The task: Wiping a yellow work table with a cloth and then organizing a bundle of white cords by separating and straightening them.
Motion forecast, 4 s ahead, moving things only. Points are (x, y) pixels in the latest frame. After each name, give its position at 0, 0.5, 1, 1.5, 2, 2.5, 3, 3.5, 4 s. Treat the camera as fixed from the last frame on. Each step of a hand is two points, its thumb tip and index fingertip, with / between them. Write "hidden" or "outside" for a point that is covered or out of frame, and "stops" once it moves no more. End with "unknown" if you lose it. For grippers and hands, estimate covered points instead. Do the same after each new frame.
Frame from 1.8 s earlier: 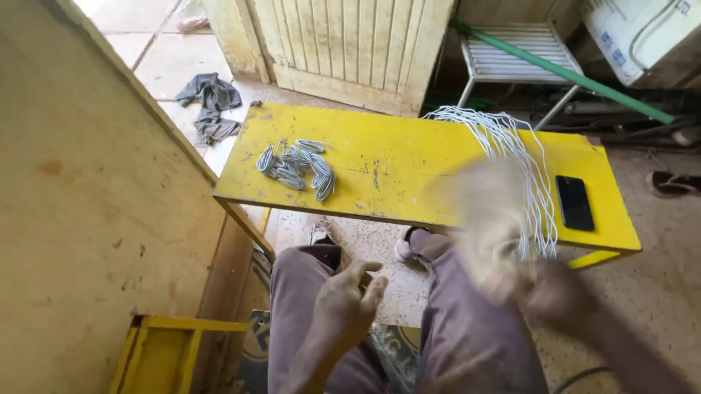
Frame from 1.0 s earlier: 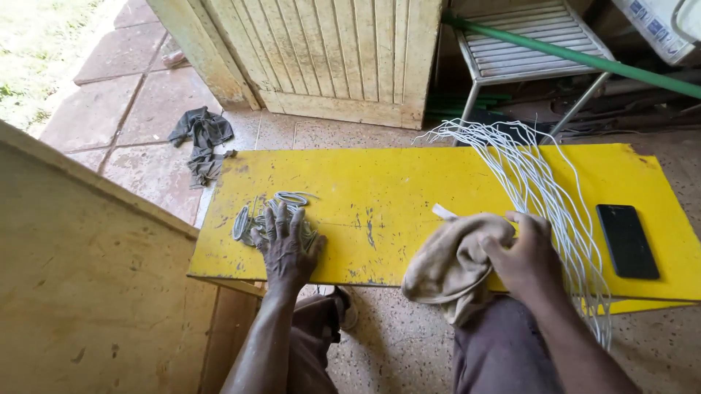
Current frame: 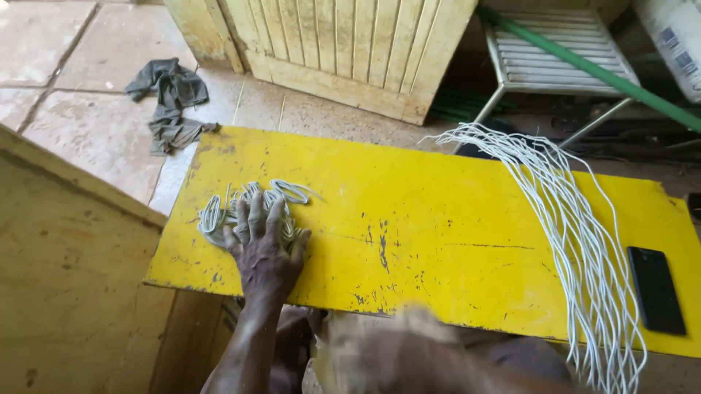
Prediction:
beige cloth: (383, 345) (452, 214) (339, 187) (442, 260) (432, 249) (432, 260) (426, 263) (443, 236) (574, 305)
bundle of long white cords: (575, 235) (575, 235) (575, 235) (575, 235) (575, 235) (575, 235) (575, 235) (615, 267) outside
left hand: (310, 231)/(282, 198) (321, 218)/(285, 181) (307, 213)/(300, 194) (309, 214)/(301, 204) (324, 213)/(310, 190) (425, 290)/(415, 234) (437, 285)/(405, 233) (456, 246)/(429, 206) (568, 318)/(575, 285)
right hand: (398, 334)/(362, 338) (421, 199)/(437, 177) (320, 191)/(315, 175) (424, 260)/(416, 231) (404, 256)/(416, 216) (671, 292)/(686, 284) (553, 271)/(623, 256) (616, 284)/(625, 269) outside

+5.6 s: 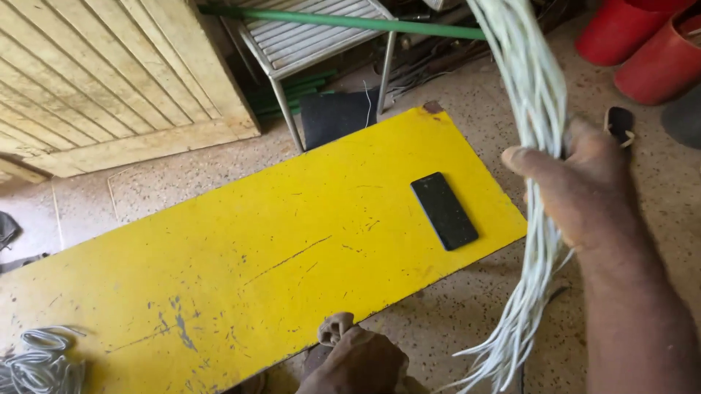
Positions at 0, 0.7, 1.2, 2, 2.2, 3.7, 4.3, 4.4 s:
beige cloth: (340, 331) (361, 255) (292, 298) outside outside (440, 187) (504, 119) outside
bundle of long white cords: (544, 153) (494, 227) (394, 220) (374, 227) stops
left hand: outside (420, 236)/(411, 191) (344, 277)/(331, 247) (171, 367)/(168, 363) (161, 377)/(176, 359) outside/(320, 365) stops
right hand: (513, 157)/(521, 150) (483, 257)/(492, 234) (386, 233)/(398, 215) (247, 376)/(255, 309) outside/(198, 360) (411, 176)/(432, 160) (534, 87)/(567, 71) outside

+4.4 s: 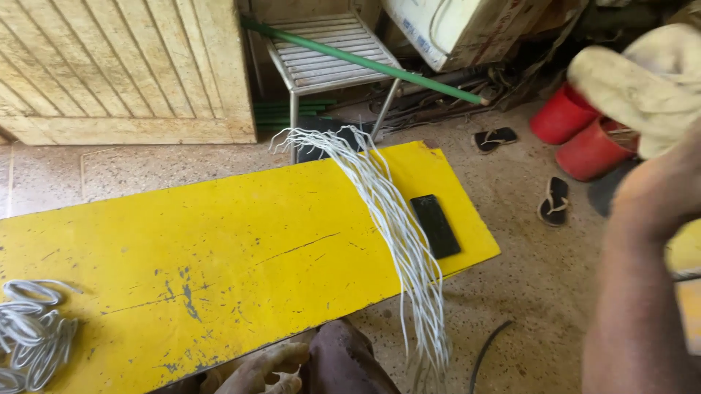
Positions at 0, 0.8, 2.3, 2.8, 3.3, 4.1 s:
beige cloth: (646, 85) (462, 262) (244, 305) (240, 310) (206, 326) (412, 372)
left hand: (306, 373)/(312, 348) (295, 368)/(297, 341) (213, 309)/(213, 309) (193, 313)/(227, 291) (259, 310)/(257, 286) (423, 393)/(413, 367)
right hand: (632, 114)/(666, 103) (492, 244)/(495, 237) (226, 376)/(200, 322) (188, 318)/(213, 320) (209, 301)/(215, 305) (262, 262)/(269, 264)

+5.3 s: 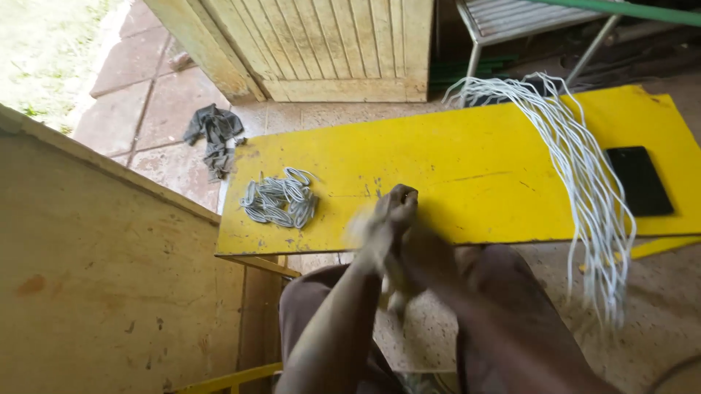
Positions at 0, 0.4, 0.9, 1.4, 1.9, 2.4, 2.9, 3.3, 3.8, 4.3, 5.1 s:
beige cloth: (386, 257) (408, 283) (371, 270) (267, 215) (293, 197) stops
right hand: (386, 251)/(405, 213) (372, 281)/(367, 256) (419, 226)/(419, 203) (398, 244)/(391, 238) (423, 226)/(418, 223) (629, 170)/(661, 170) (606, 172)/(650, 169) (623, 167)/(659, 165) (630, 224)/(624, 220) (563, 248)/(569, 234) (561, 218)/(566, 214)

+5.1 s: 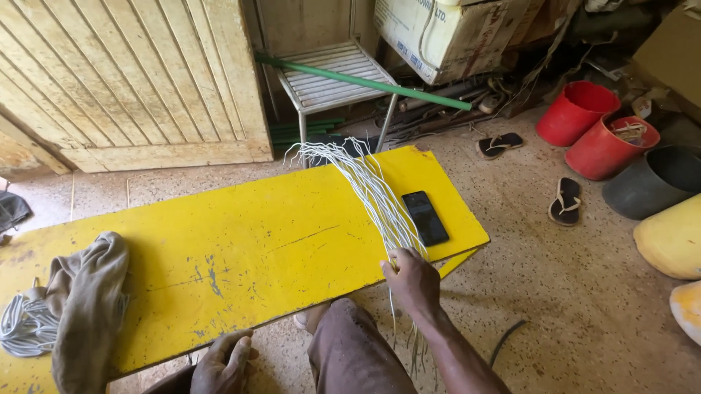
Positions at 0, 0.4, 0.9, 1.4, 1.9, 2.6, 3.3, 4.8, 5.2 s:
bundle of long white cords: (394, 221) (394, 221) (394, 221) (394, 221) (388, 224) (388, 215) (386, 213) (388, 203) (388, 203)
left hand: (246, 337)/(252, 334) (240, 339)/(249, 335) (243, 338)/(249, 333) (240, 339)/(249, 334) (243, 340)/(251, 334) (244, 337)/(252, 330) (244, 338)/(253, 333) (216, 350)/(217, 331) (155, 294)/(123, 265)
right hand: (388, 260)/(391, 256) (417, 241)/(417, 236) (413, 221)/(410, 221) (419, 221)/(419, 218) (399, 242)/(403, 234) (384, 230)/(386, 231) (393, 222)/(385, 218) unknown

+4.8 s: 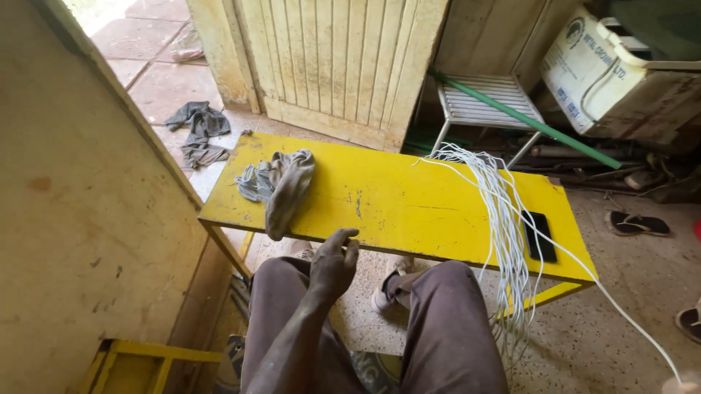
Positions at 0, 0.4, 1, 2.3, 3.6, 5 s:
single white cord: hidden hidden (515, 256) (448, 206) (431, 216) (410, 252)
left hand: (355, 241)/(358, 231) (342, 185)/(333, 160) (351, 203)/(339, 198) (364, 198)/(367, 195) (358, 192)/(362, 193) (336, 184)/(343, 198)

